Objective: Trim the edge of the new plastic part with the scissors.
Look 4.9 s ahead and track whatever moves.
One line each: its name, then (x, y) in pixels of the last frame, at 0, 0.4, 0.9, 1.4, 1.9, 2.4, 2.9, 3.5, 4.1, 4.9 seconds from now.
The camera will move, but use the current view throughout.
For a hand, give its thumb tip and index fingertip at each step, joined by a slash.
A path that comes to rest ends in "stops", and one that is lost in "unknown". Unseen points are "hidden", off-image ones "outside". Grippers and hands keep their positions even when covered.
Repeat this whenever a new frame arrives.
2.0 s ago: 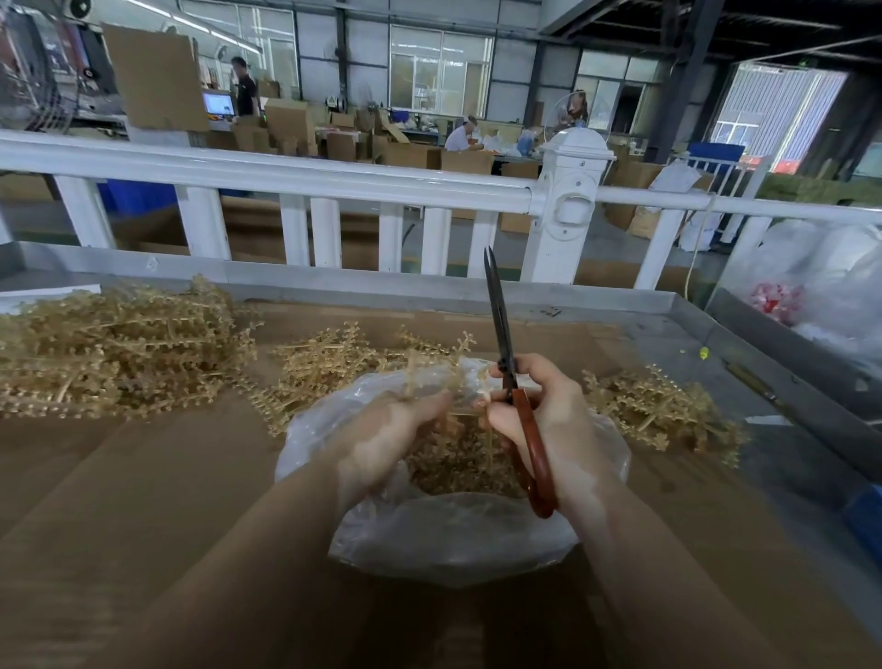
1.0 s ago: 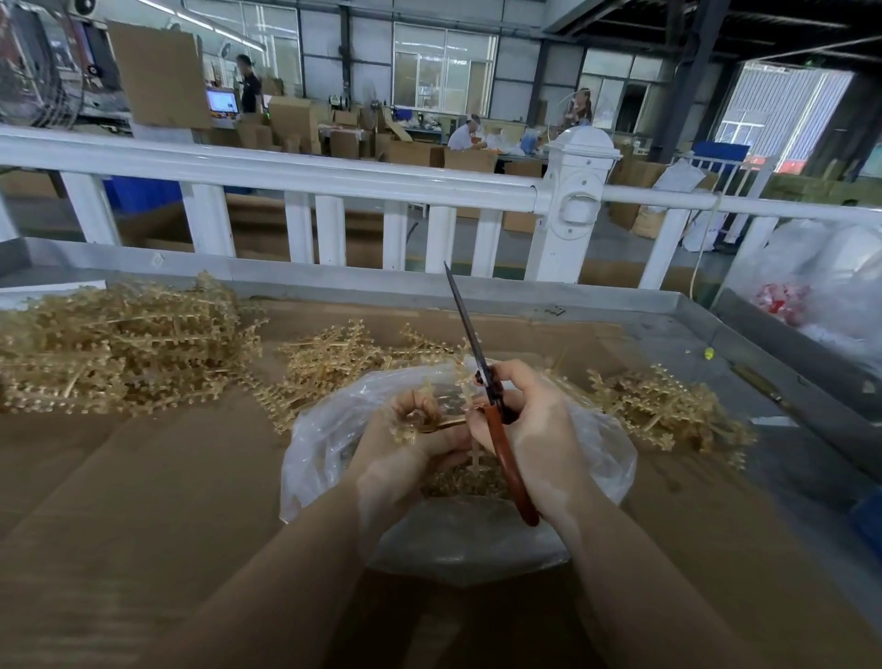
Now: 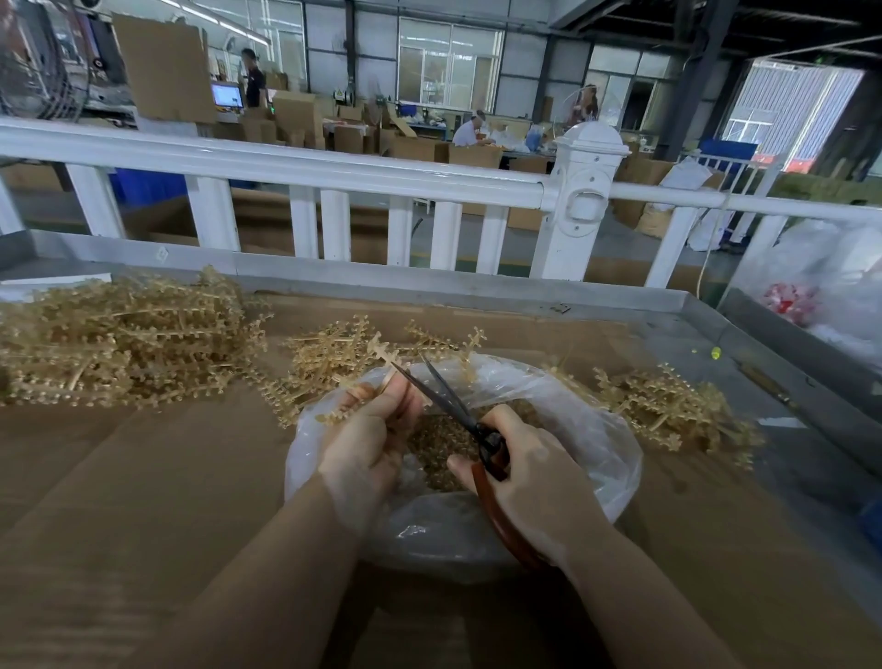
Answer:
golden plastic sprig: (375, 382) (383, 387) (377, 389) (382, 390) (383, 392) (389, 401) (392, 402) (393, 406) (404, 414) (404, 410)
left hand: (409, 382)/(410, 380) (416, 393)/(409, 391) (408, 389)/(405, 386) (418, 393)/(404, 378) (419, 396)/(402, 380) (429, 406)/(419, 391) (439, 410)/(431, 398) (439, 419)/(423, 405) (453, 434)/(445, 411) (446, 431)/(438, 411)

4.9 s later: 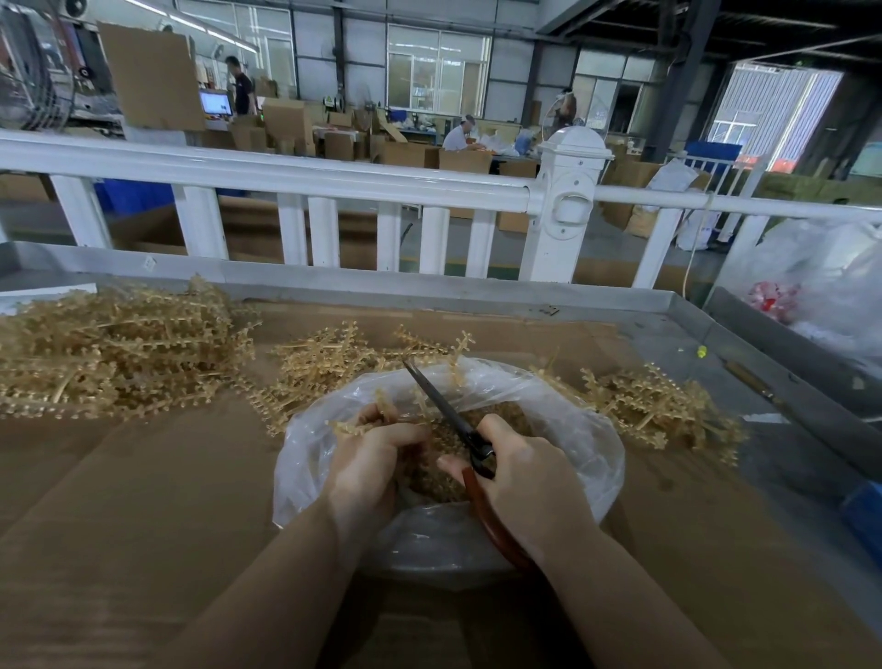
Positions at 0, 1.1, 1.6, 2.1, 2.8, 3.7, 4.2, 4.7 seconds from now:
red-handled scissors: (477, 448) (509, 394) (496, 405) (479, 455) stops
golden plastic sprig: (391, 417) (443, 402) (414, 395) (393, 397) stops
left hand: (433, 436)/(425, 417) (429, 419)/(440, 412) (431, 422)/(430, 412) (407, 404)/(406, 392) stops
right hand: (438, 453)/(472, 452) (490, 399)/(490, 379) (463, 412)/(479, 395) (437, 472)/(468, 454) (430, 481)/(462, 453) (431, 474)/(465, 455) stops

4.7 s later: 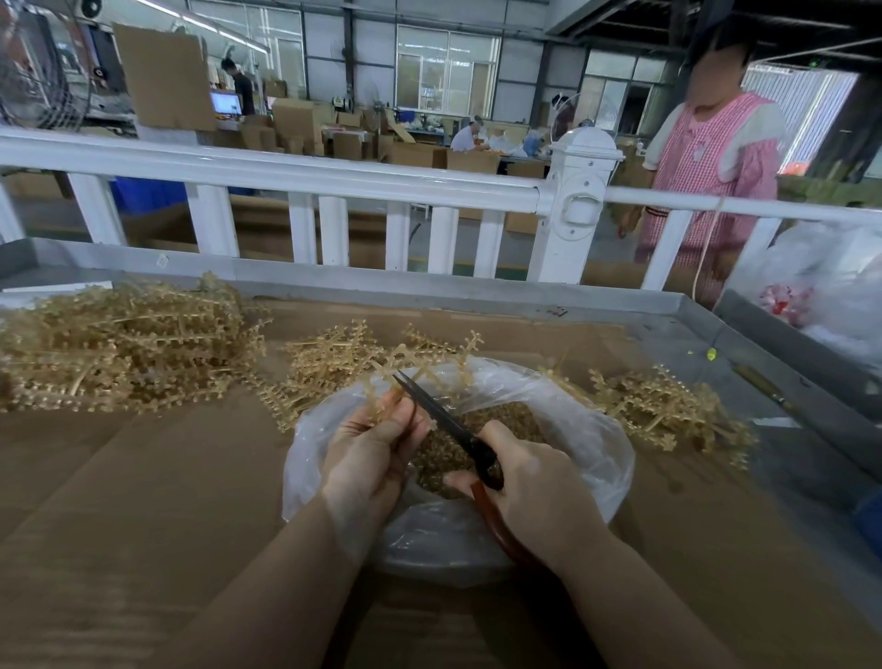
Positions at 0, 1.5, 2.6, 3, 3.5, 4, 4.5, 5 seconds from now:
golden plastic sprig: (400, 388) (400, 400) (401, 410) (407, 411) stops
left hand: (414, 405)/(414, 392) (422, 420)/(424, 388) (415, 413)/(419, 396) (416, 419)/(421, 400) stops
right hand: (442, 474)/(476, 457) (451, 446)/(481, 441) (437, 477)/(471, 458) (436, 470)/(463, 444) (435, 465)/(464, 448) stops

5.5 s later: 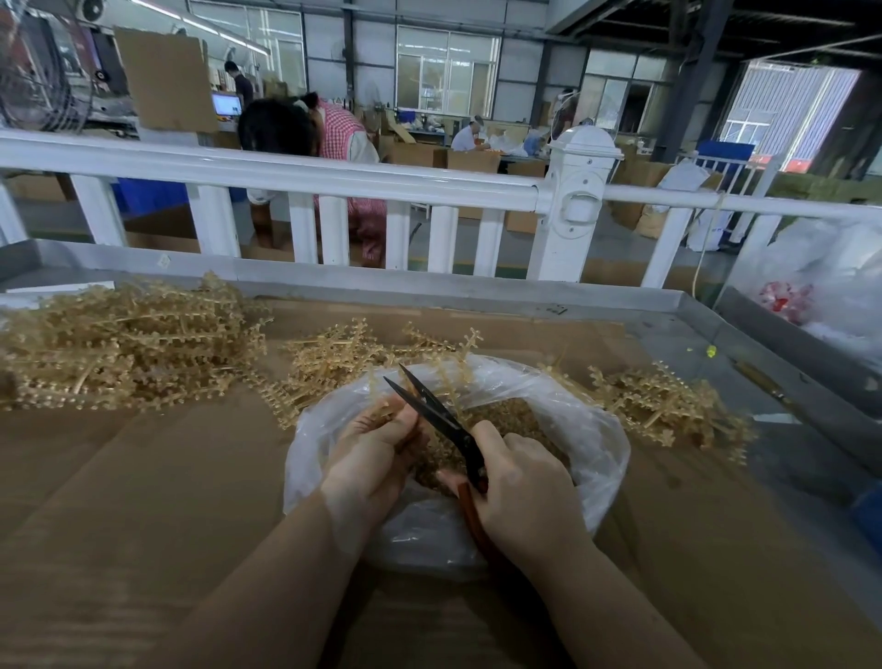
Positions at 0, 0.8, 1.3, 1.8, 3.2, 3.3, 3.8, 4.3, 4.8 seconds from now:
left hand: (417, 416)/(422, 401) (421, 411)/(422, 399) (420, 396)/(432, 403) (411, 399)/(419, 402) stops
right hand: (436, 467)/(465, 441) (446, 462)/(475, 447) (443, 454)/(470, 445) (440, 459)/(472, 447) (454, 448)/(452, 421) (454, 448)/(450, 420) (450, 449)/(449, 432) (451, 444)/(447, 430) (456, 456)/(454, 446)

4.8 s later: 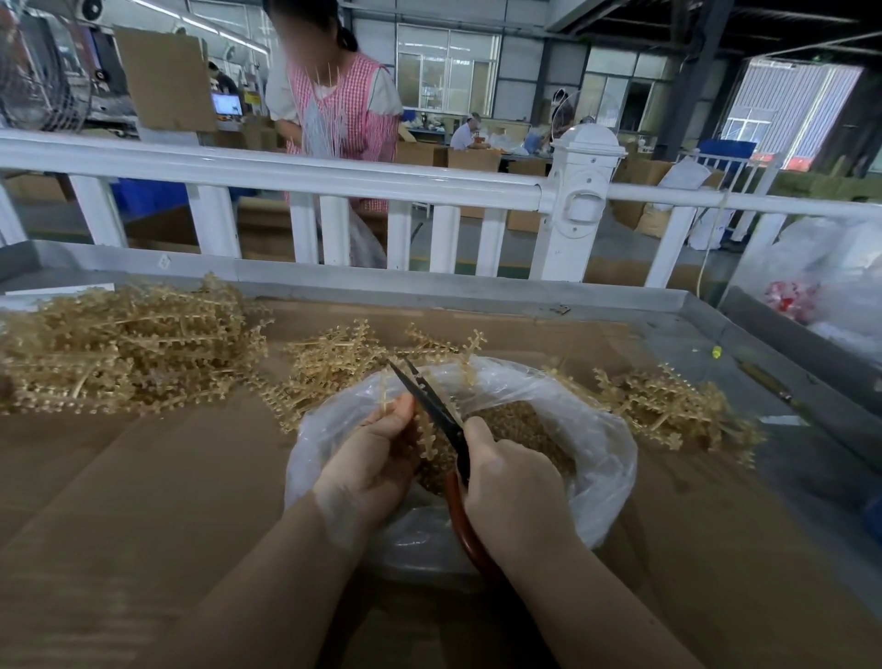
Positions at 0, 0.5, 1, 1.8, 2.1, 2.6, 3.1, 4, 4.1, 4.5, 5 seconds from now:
red-handled scissors: (460, 448) (455, 444) (453, 440) (459, 448) (460, 450) (458, 441) (452, 435) (454, 435) (455, 435) (475, 415) (502, 394)
golden plastic sprig: (419, 418) (423, 419) (422, 419) (423, 420) (422, 424) (426, 420) (425, 417) (429, 418) (429, 418) (437, 405) (459, 391)
left hand: (418, 402)/(429, 398) (424, 409)/(436, 399) (427, 402)/(436, 396) (420, 403)/(433, 399) (417, 410)/(433, 402) (427, 405)/(440, 398) (428, 400)/(442, 395) (434, 409)/(444, 413) (434, 407)/(445, 412) (435, 418)/(452, 410) (445, 420)/(460, 410)
right hand: (462, 458)/(459, 448) (455, 451)/(452, 436) (465, 464)/(464, 443) (441, 455)/(449, 439) (442, 458)/(449, 422) (441, 440)/(448, 424) (449, 431)/(447, 410) (439, 426)/(447, 424) (439, 427)/(449, 425) (445, 410)/(457, 401) (489, 395)/(487, 382)

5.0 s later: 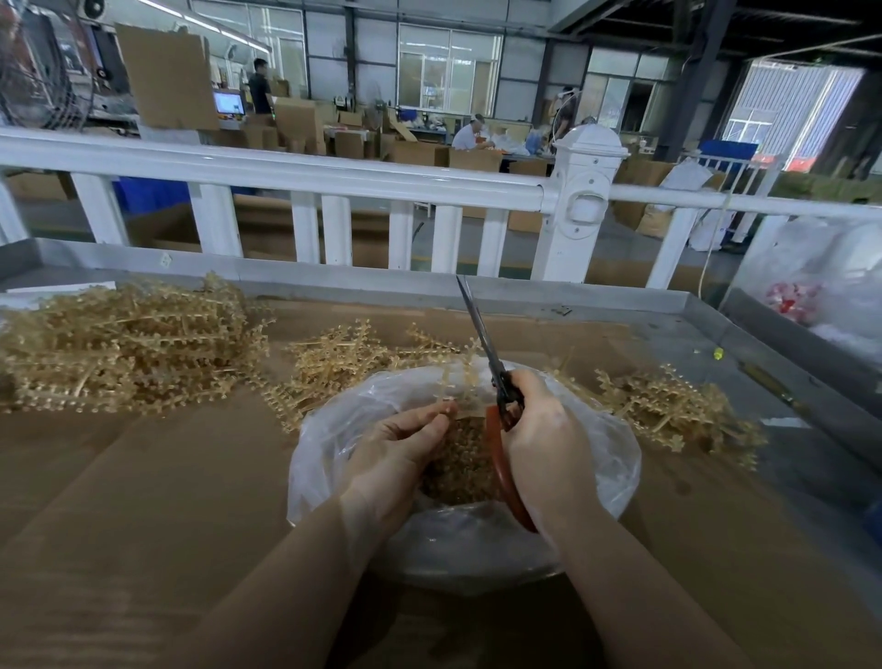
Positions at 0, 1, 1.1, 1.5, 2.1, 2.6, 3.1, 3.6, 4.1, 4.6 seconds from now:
red-handled scissors: (503, 396) (497, 424) (496, 428) (493, 434) (480, 455) stops
golden plastic sprig: (460, 392) (432, 399) (430, 399) (429, 394) (423, 398) (421, 395) (427, 393) (427, 393) (433, 397) (437, 397)
left hand: (446, 421)/(461, 411) (427, 413)/(425, 386) (429, 416)/(428, 397) (440, 428)/(435, 399) (420, 424)/(420, 383) (414, 419)/(413, 380) (423, 421)/(422, 385) (418, 422)/(417, 384) (426, 427)/(426, 386) (425, 429)/(425, 390)
right hand: (491, 396)/(489, 383) (463, 430)/(483, 414) (461, 435)/(479, 416) (458, 439)/(474, 420) (448, 469)/(463, 436) (445, 471)/(461, 435) (445, 465)/(464, 430) (445, 465)/(462, 434) (443, 467)/(469, 457) (444, 469)/(474, 458)

